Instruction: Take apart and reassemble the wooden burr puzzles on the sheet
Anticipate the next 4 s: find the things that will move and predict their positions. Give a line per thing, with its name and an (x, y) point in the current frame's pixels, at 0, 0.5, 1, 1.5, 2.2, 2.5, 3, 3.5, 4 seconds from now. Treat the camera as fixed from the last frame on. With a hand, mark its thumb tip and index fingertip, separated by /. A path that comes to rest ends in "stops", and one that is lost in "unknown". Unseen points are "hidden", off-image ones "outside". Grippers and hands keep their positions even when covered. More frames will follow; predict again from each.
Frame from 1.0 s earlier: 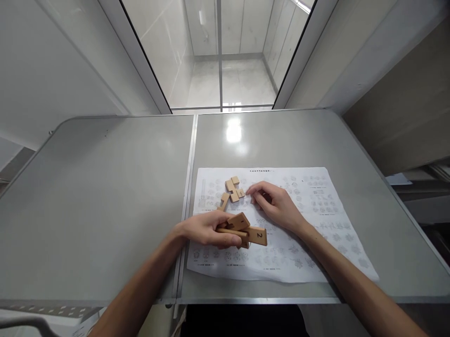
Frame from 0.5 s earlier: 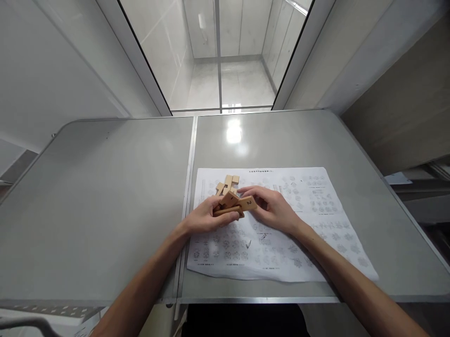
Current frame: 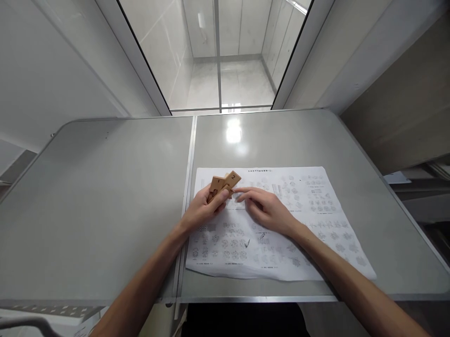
dark wooden plank with long slot, marked 2: (231, 181) (249, 192) (247, 196) (249, 194) (252, 195) (257, 190) stops
dark wooden plank with side notch: (219, 198) (240, 207) (243, 208) (242, 207) (242, 215) (244, 221) (241, 230) stops
dark wooden plank with keyhole cutout, marked 1: (217, 187) (235, 197) (234, 199) (233, 196) (232, 199) (234, 199) (234, 199) (235, 203) (240, 211)
left hand: (231, 191)/(228, 197) (247, 203)/(245, 207) (247, 202)/(249, 197) (241, 198)/(245, 195) (240, 203)/(243, 196) (240, 201)/(246, 201) (238, 192)/(247, 202) (240, 195)/(246, 209) (242, 208)/(248, 203)
right hand: (251, 202)/(239, 205) (260, 182)/(251, 187) (251, 190)/(249, 196) (255, 185)/(256, 193) (260, 180)/(262, 190) (267, 175)/(262, 182) stops

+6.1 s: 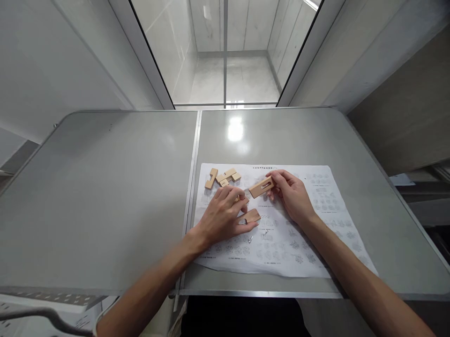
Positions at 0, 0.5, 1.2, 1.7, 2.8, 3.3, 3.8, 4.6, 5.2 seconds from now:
dark wooden plank with long slot, marked 2: (262, 187) (262, 187) (258, 177) (257, 179) (253, 183) stops
dark wooden plank with side notch: (247, 219) (250, 212) (243, 190) (242, 192) (246, 195) (245, 192) stops
left hand: (257, 222)/(247, 212) (258, 217)/(244, 217) (244, 191)/(245, 199) (245, 193)/(243, 202) (247, 198)/(243, 208) (246, 195)/(243, 206) (245, 194)/(237, 205) stops
right hand: (272, 172)/(268, 179) (273, 172)/(267, 179) (267, 179)/(269, 179) (266, 184)/(258, 173) (261, 192)/(251, 177) (257, 198)/(250, 174) (257, 194)/(249, 173) (259, 198)/(252, 176) (260, 198)/(254, 177)

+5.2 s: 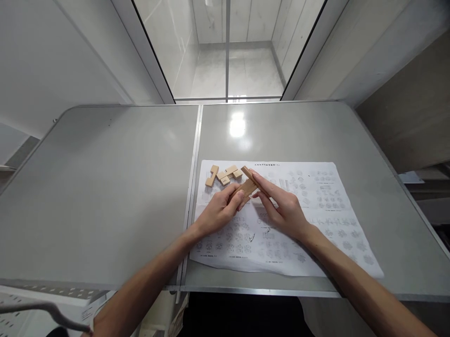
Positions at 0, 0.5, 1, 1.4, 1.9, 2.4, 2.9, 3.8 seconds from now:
right hand: (262, 195)/(256, 174) (259, 197)/(252, 175) (258, 197)/(249, 174) (258, 196)/(249, 175) (254, 198)/(246, 175) (253, 199)/(243, 177) stops

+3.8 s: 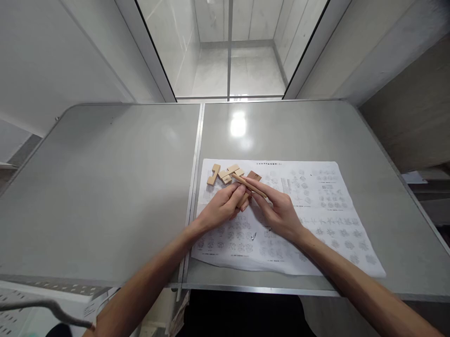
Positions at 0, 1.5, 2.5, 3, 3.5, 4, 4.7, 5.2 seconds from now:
dark wooden plank with long slot, marked 2: (250, 185) (252, 188) (237, 175) (232, 172) (237, 174) (240, 175) (237, 176) (257, 189)
dark wooden plank with side notch: (252, 179) (253, 182) (237, 179) (231, 176) (237, 180) (241, 180) (242, 182) (248, 192)
dark wooden plank with keyhole cutout, marked 1: (245, 204) (245, 204) (239, 206) (241, 207) (262, 188) (260, 183) (259, 179) (251, 188)
left hand: (248, 186)/(242, 205) (250, 190)/(243, 211) (237, 176)/(237, 194) (230, 172)/(234, 190) (237, 176)/(239, 191) (244, 180)/(248, 188) (244, 182)/(249, 193) (252, 194)/(253, 214)
right hand: (254, 196)/(244, 179) (256, 195)/(247, 185) (240, 210)/(237, 199) (241, 213)/(239, 209) (272, 186)/(260, 192) (274, 175)/(260, 187) (270, 177)/(259, 194) (264, 185)/(259, 204)

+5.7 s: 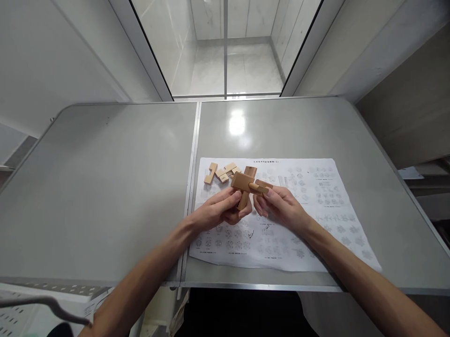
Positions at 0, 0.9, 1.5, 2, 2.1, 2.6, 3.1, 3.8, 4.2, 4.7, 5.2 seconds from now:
dark wooden plank with long slot, marked 2: (256, 187) (250, 186) (254, 180) (271, 159) (283, 152) (313, 152) (317, 155) stops
dark wooden plank with side notch: (247, 188) (247, 189) (253, 181) (267, 165) (279, 158) (320, 155) stops
dark wooden plank with keyhole cutout, marked 1: (251, 185) (247, 186) (252, 182) (266, 166) (278, 160) (316, 157) (319, 160) stops
small pale notched wooden block: (211, 173) (211, 173) (211, 173) (211, 173) (211, 173) (211, 173) (211, 173) (209, 176) (223, 177) (230, 186) (238, 196)
small pale notched wooden block: (222, 175) (222, 175) (222, 175) (222, 175) (222, 175) (222, 175) (222, 175) (218, 175) (226, 182) (250, 187) (252, 188)
small pale notched wooden block: (231, 168) (231, 168) (231, 168) (231, 168) (231, 168) (231, 168) (231, 168) (231, 168) (231, 170) (257, 189) (260, 193)
left hand: (247, 194)/(245, 208) (242, 189)/(243, 205) (235, 177)/(235, 191) (245, 183)/(237, 194) (246, 185)/(238, 195) (247, 188)/(238, 197) (246, 191)/(238, 198) (220, 176)/(216, 167) (231, 190)/(233, 166) (245, 219)/(250, 170) (238, 210)/(245, 173)
right hand: (264, 189)/(266, 211) (257, 196)/(263, 220) (250, 197)/(255, 221) (264, 176)/(261, 195) (276, 166)/(270, 183) (321, 153)/(316, 166) (299, 164)/(298, 173) (262, 183)/(266, 194) (261, 183)/(265, 195) (245, 204)/(244, 172) (249, 199)/(246, 174)

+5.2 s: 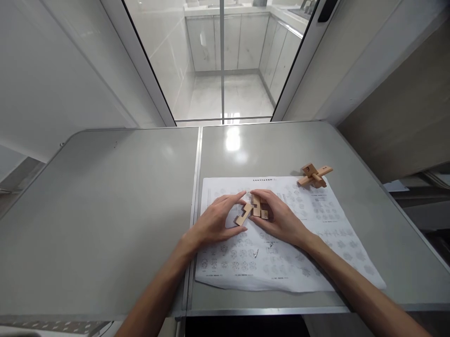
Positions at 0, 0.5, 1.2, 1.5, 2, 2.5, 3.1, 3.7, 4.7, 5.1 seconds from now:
small pale notched wooden block: (244, 214) (241, 206) (240, 209) (241, 209) (243, 205) (244, 205) (247, 206) (251, 210) (250, 214) (249, 209)
small pale notched wooden block: (256, 206) (258, 203) (256, 204) (256, 204) (256, 204) (256, 204) (255, 213) (255, 218) (254, 217) (254, 213)
small pale notched wooden block: (264, 211) (265, 208) (265, 208) (265, 208) (266, 198) (262, 203) (258, 204) (259, 207) stops
left hand: (244, 229)/(249, 192) (241, 211)/(240, 209) (241, 215)/(242, 209) (239, 213)/(236, 207) (242, 210)/(239, 204) (243, 211)/(243, 204) (244, 212)/(246, 205) (243, 214)/(250, 206) (256, 225)/(251, 210) (252, 216)/(252, 204)
right hand: (254, 216)/(250, 193) (255, 214)/(255, 191) (254, 216)/(250, 193) (259, 220)/(256, 190) (259, 210)/(262, 188) (254, 214)/(257, 191) (249, 218)/(252, 192) (249, 220)/(249, 198) (248, 220)/(247, 203) (258, 209)/(256, 206)

